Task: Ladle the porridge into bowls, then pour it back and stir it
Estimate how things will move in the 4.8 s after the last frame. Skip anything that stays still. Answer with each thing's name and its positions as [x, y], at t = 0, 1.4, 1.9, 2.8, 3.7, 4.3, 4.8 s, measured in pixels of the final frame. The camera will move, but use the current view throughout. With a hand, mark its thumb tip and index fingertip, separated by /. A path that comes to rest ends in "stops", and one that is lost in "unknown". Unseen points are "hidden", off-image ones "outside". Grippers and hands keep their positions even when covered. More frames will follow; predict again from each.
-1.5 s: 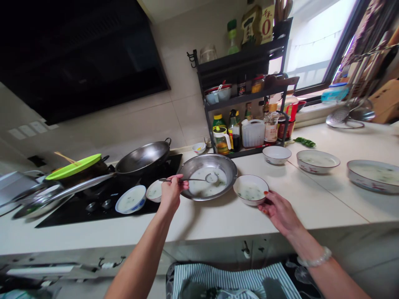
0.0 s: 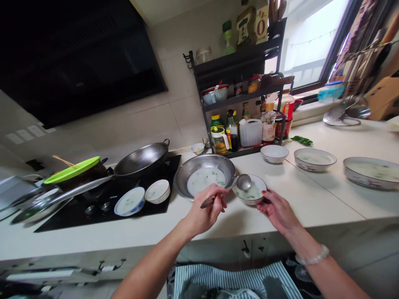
small metal ladle: [232, 188] [192, 183] [191, 182] [192, 180] [200, 175] [234, 188] [209, 175]
left hand: [220, 196]/[228, 196] [175, 182]/[178, 180] [172, 180]/[176, 179] [173, 179]/[176, 177] [180, 174]/[183, 171] [223, 200]/[231, 199] [191, 177]/[193, 175]

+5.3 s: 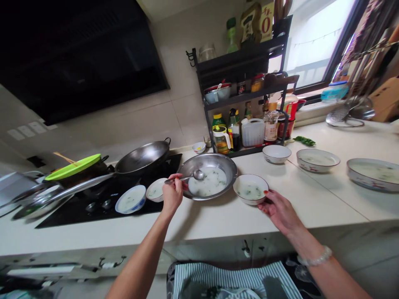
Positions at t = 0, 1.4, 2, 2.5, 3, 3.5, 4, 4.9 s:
small metal ladle: [188, 178] [193, 179] [197, 181] [197, 178] [197, 179] [198, 179] [198, 179] [225, 178]
left hand: [181, 178]/[183, 176] [182, 178]/[183, 176] [178, 178]/[181, 177] [178, 176]/[181, 174] [177, 176]/[181, 175] [177, 176]/[181, 175] [178, 176]/[181, 175] [211, 172]/[213, 173]

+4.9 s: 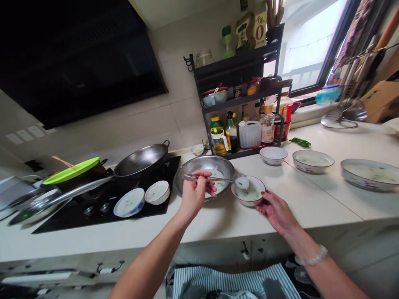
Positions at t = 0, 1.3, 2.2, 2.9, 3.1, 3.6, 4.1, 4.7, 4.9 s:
small metal ladle: [221, 179] [197, 186] [193, 182] [194, 182] [194, 182] [195, 180] [216, 179] [216, 179] [198, 176]
left hand: [208, 174]/[210, 175] [189, 185]/[190, 184] [174, 180]/[177, 178] [175, 180]/[177, 177] [175, 180]/[177, 178] [175, 178]/[178, 176] [202, 174]/[204, 175] [198, 183]/[205, 181] [182, 177]/[184, 176]

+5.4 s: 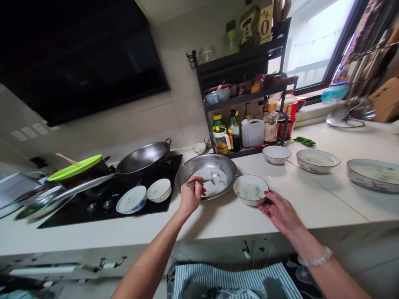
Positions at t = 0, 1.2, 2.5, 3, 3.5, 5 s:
small metal ladle: [206, 180] [195, 182] [197, 181] [198, 180] [198, 175] [205, 177]
left hand: [201, 180]/[202, 180] [187, 180]/[189, 180] [178, 177]/[181, 176] [178, 176]/[181, 175] [178, 172]/[181, 170] [187, 176]/[189, 174]

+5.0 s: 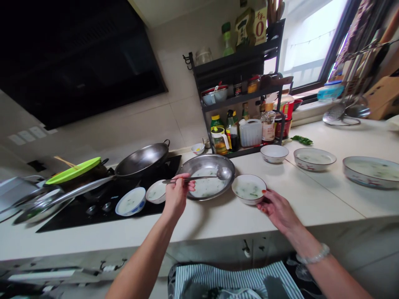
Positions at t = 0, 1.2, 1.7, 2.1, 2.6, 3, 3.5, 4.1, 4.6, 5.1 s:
small metal ladle: [203, 177] [193, 186] [193, 185] [193, 184] [195, 183] [196, 182] [201, 177] [233, 188] [205, 177] [196, 184]
left hand: [186, 177]/[188, 174] [176, 184]/[177, 183] [176, 184]/[178, 182] [175, 183]/[177, 181] [176, 181]/[178, 179] [177, 179]/[180, 177] [183, 174]/[185, 172] [223, 197]/[229, 197] [189, 178]/[191, 177] [191, 183]/[191, 182]

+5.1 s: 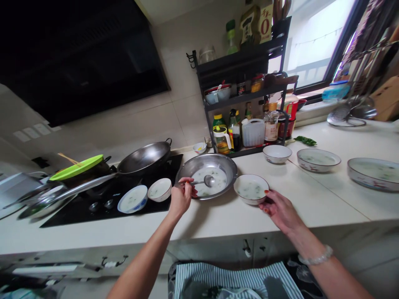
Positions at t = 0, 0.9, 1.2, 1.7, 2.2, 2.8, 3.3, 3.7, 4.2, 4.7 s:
small metal ladle: [198, 183] [197, 181] [198, 181] [202, 176] [226, 183] [204, 175] [198, 186] [196, 186] [196, 186] [196, 182]
left hand: [193, 182]/[193, 181] [181, 178]/[183, 177] [180, 178]/[182, 176] [184, 174]/[186, 172] [213, 181]/[217, 183] [185, 176]/[188, 174] [191, 185]/[191, 185] [181, 183]/[182, 182] [180, 183]/[181, 182] [179, 180]/[180, 179]

